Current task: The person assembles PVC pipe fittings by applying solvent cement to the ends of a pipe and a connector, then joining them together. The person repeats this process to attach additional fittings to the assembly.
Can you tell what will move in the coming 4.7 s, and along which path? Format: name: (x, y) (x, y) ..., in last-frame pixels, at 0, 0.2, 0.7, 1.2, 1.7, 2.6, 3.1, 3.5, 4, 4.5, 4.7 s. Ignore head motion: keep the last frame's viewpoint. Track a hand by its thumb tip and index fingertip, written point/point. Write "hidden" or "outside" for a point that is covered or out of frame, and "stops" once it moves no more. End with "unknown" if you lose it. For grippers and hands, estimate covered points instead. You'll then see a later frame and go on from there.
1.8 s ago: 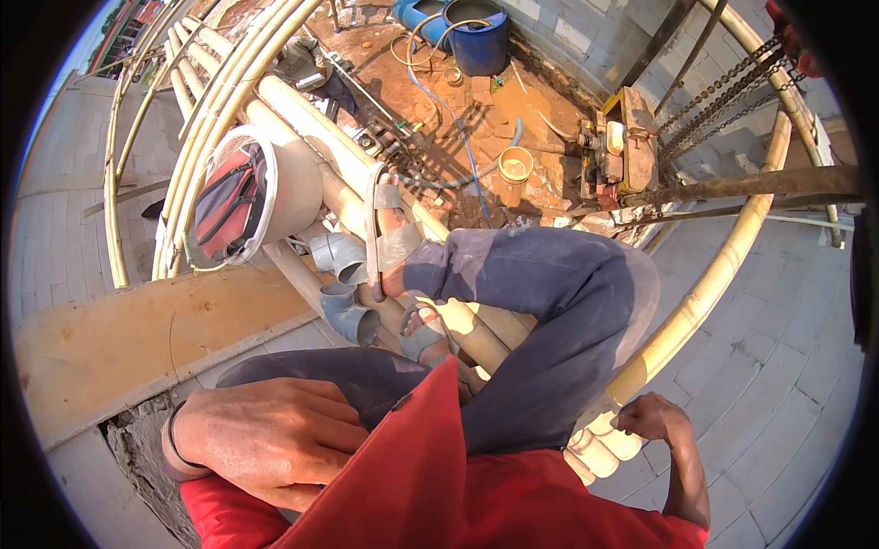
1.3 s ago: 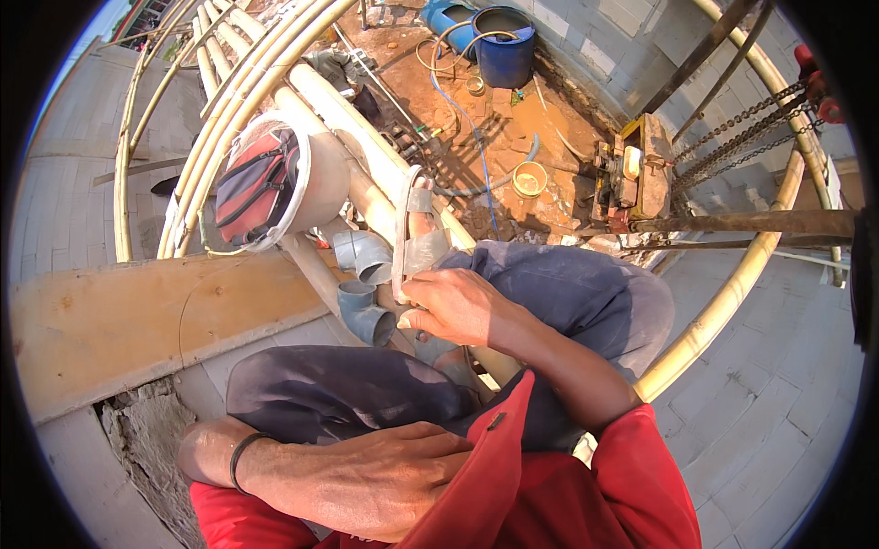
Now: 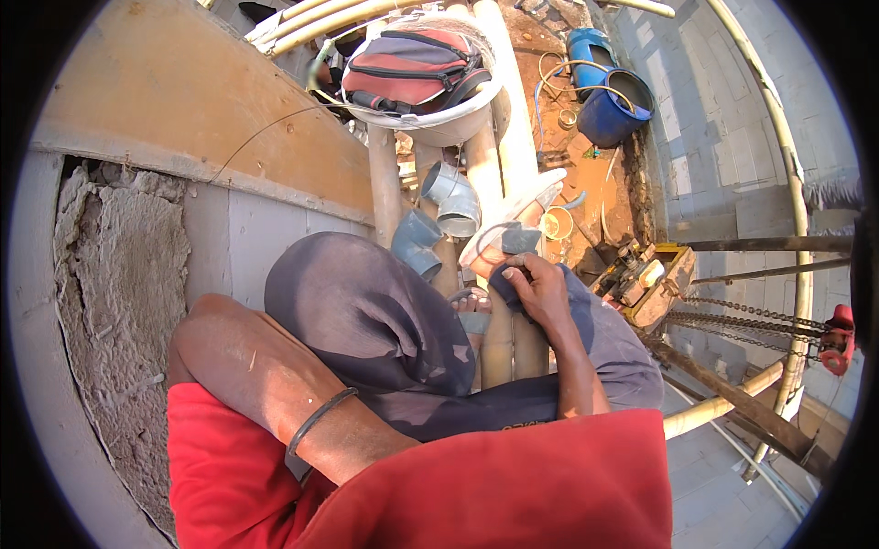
long white PVC pipe with printed label: hidden hidden hidden hidden hidden (542, 207) (549, 192) (574, 181) (610, 118) (475, 123) (463, 134)
left hand: outside/(522, 547) outside/(502, 545) outside outside/(459, 531) (463, 324)/(464, 322) (365, 189)/(361, 189) (370, 188)/(365, 189) (364, 191)/(362, 190) (380, 170)/(374, 162) (458, 176)/(462, 91) (439, 174)/(449, 103)
right hand: (507, 270)/(511, 262) (519, 254)/(525, 247) (533, 246)/(536, 242) (565, 234)/(566, 234) (564, 216)/(568, 227) (556, 122)/(546, 91) (559, 216)/(560, 211) (585, 185)/(581, 187) (618, 131)/(610, 131) (560, 102)/(546, 98) (575, 82)/(563, 76)

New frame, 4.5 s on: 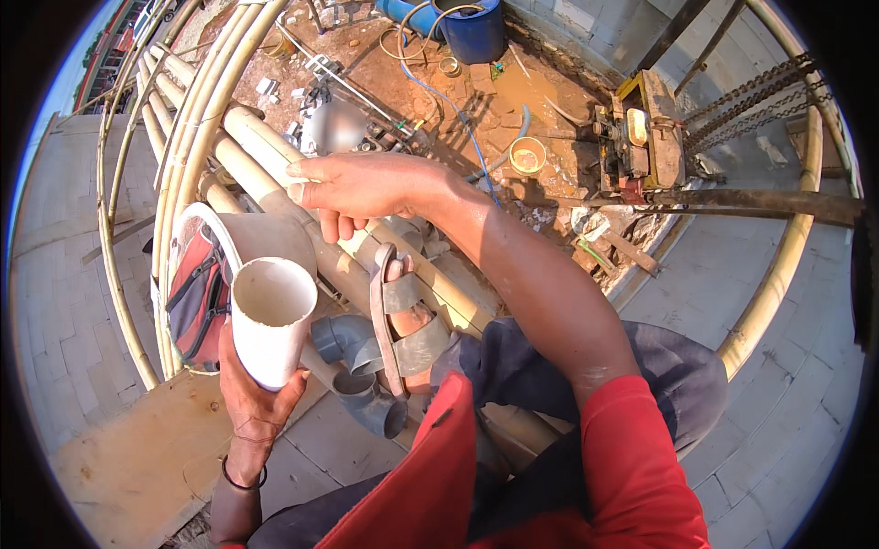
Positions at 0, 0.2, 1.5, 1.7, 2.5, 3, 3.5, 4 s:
long white PVC pipe with printed label: (272, 320) (288, 320) (296, 330) (296, 327) (312, 317) (301, 337) stops
gray PVC elbow fitting: (346, 342) (346, 342) (346, 342) (339, 331) (371, 373) (362, 339) (373, 340) (361, 337)
left hand: (310, 375)/(233, 315) (308, 370)/(248, 317) (318, 358)/(270, 331) (312, 356)/(270, 326) (315, 344)/(289, 328) (328, 345)/(327, 337) (361, 348)/(348, 345) (339, 342)/(334, 345)
right hand: (292, 211)/(298, 202) (311, 134)/(317, 124) (337, 334)/(344, 325) (368, 340)/(369, 327) (392, 377)/(394, 368) (417, 362)/(426, 350) (568, 366)/(553, 320) (550, 410)/(548, 346)

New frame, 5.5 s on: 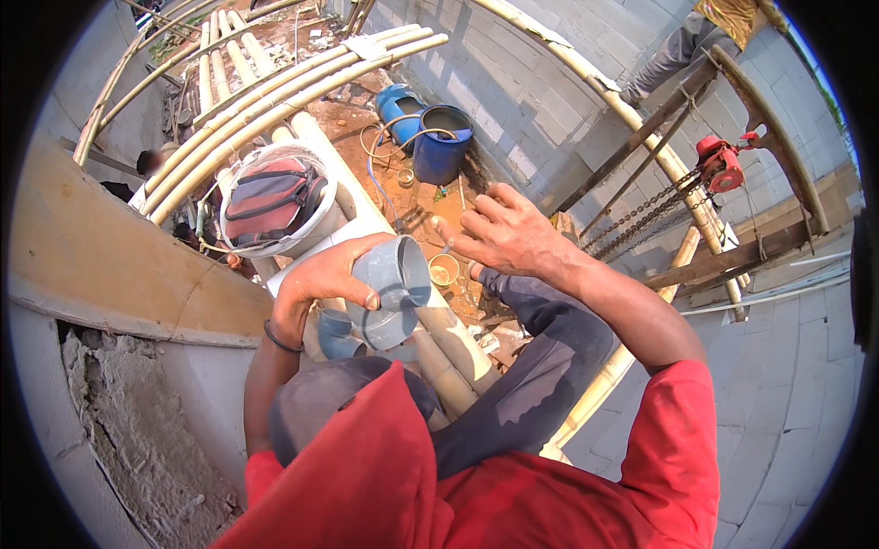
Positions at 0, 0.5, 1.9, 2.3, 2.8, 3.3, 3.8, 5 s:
gray PVC elbow fitting: (391, 288) (368, 306) (393, 288) (370, 288) (355, 284) (360, 274) stops
gray PVC elbow fitting: (338, 336) (338, 336) (338, 336) (337, 344) (319, 322) (313, 325) (298, 346) (306, 325)
short white PVC pipe: hidden hidden hidden hidden hidden (432, 263) (417, 264) (445, 206)
left hand: (377, 310)/(406, 249) (361, 266)/(397, 273) (387, 286)/(367, 262) (344, 340)/(311, 320) (327, 330)/(303, 291) (319, 331)/(298, 294) (309, 348)/(282, 321) (306, 328)/(286, 307)
right hand: (475, 242)/(463, 233) (456, 263)/(412, 280) (391, 280)/(406, 245) (365, 270)/(393, 256) (355, 284)/(381, 276) (447, 262)/(453, 252) (414, 268)/(433, 246) (468, 210)/(456, 220)

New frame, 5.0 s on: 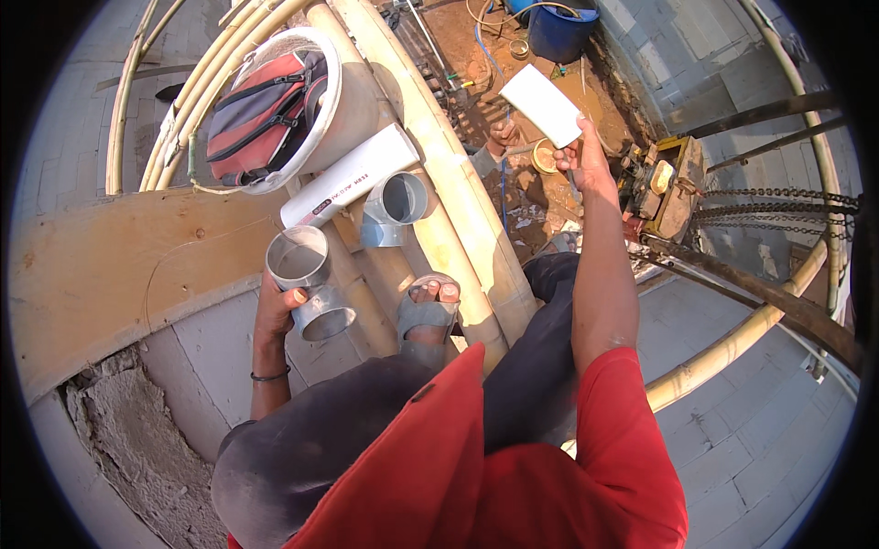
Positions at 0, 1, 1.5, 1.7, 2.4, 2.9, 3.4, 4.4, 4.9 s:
gray PVC elbow fitting: (309, 281) (324, 329) (344, 318) (345, 316) (362, 294) (404, 243) (395, 260) (415, 278) (411, 247)
short white PVC pipe: (543, 104) (368, 289) stops
left hand: (300, 296)/(299, 245) (312, 331)/(348, 280) (338, 324)/(362, 277) (333, 324)/(361, 281) (368, 322)/(398, 233) (420, 267)/(418, 178) (406, 290)/(419, 206) (419, 333)/(424, 205) (398, 244)/(411, 174)
right hand: (574, 118)/(557, 126) (421, 87)/(399, 78) (265, 116)/(272, 111) (376, 153)/(375, 141) (457, 248)/(413, 243) (466, 277)/(472, 232) (458, 312)/(430, 269) (480, 329)/(508, 278) (460, 295)/(464, 286)

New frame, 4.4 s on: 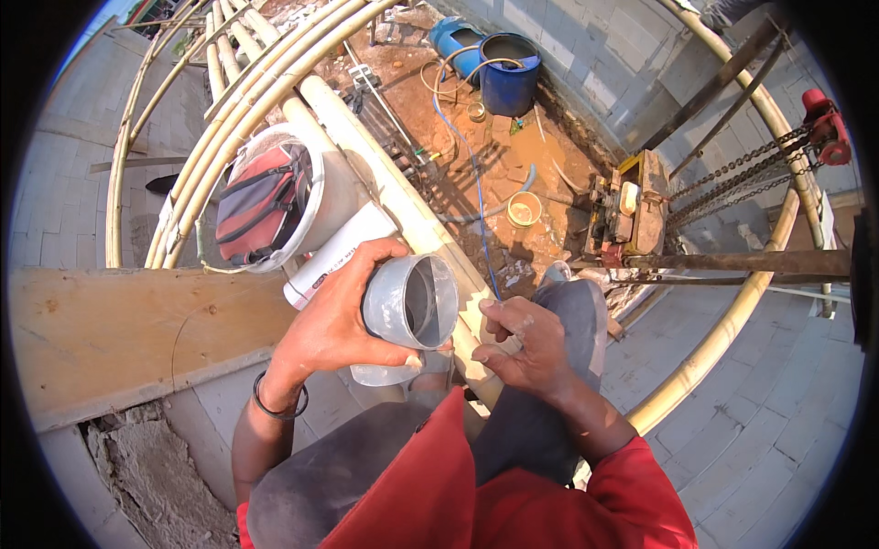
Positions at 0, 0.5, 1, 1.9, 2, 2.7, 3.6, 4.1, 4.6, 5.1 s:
gray PVC elbow fitting: (402, 313) (395, 290) (363, 261) (369, 275) (367, 274) (396, 297) (376, 326) (379, 328) (360, 254) (363, 244)
left hand: (414, 359)/(402, 256) (387, 292)/(390, 237) (359, 272)/(355, 240) (371, 262)/(367, 247) (368, 262)/(368, 250) (399, 330)/(389, 253) (375, 297)/(395, 290) (362, 284)/(396, 285) (325, 252)/(358, 235) (343, 231)/(364, 230)
right hand: (466, 352)/(478, 301) (445, 328)/(447, 321) (433, 316)/(414, 270) (442, 319)/(418, 294) (440, 328)/(413, 305) (467, 301)/(430, 280) (462, 307)/(436, 313) (448, 314)/(433, 307) (414, 298)/(391, 284) (425, 297)/(396, 263)

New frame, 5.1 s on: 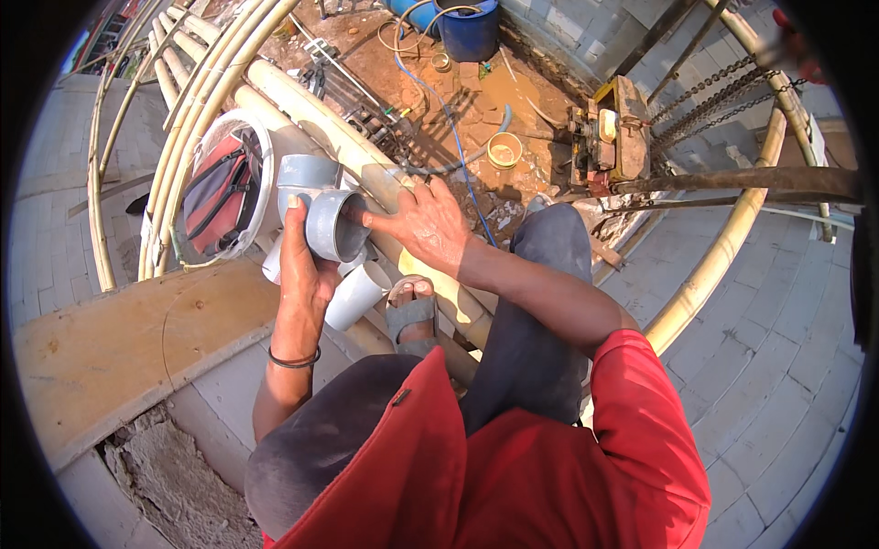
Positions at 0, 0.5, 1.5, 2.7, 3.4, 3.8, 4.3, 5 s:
gray PVC elbow fitting: (320, 206) (429, 203) (410, 211) (398, 250) (406, 253) stops
red and black zippered bag: (222, 191) (222, 191) (222, 191) (230, 182) (211, 184) (212, 156) (213, 148) (209, 189)
metal can of solvent cement: hidden hidden hidden hidden hidden (283, 197) (234, 208) (162, 259)
left hand: (293, 197)/(319, 192) (431, 244)/(398, 188) unknown
right hand: (393, 246)/(356, 217) (437, 215)/(452, 161) (416, 236)/(420, 184) (419, 270)/(397, 256) (211, 173)/(210, 141) (211, 121)/(218, 106) (209, 116)/(215, 104) (209, 172)/(208, 152)

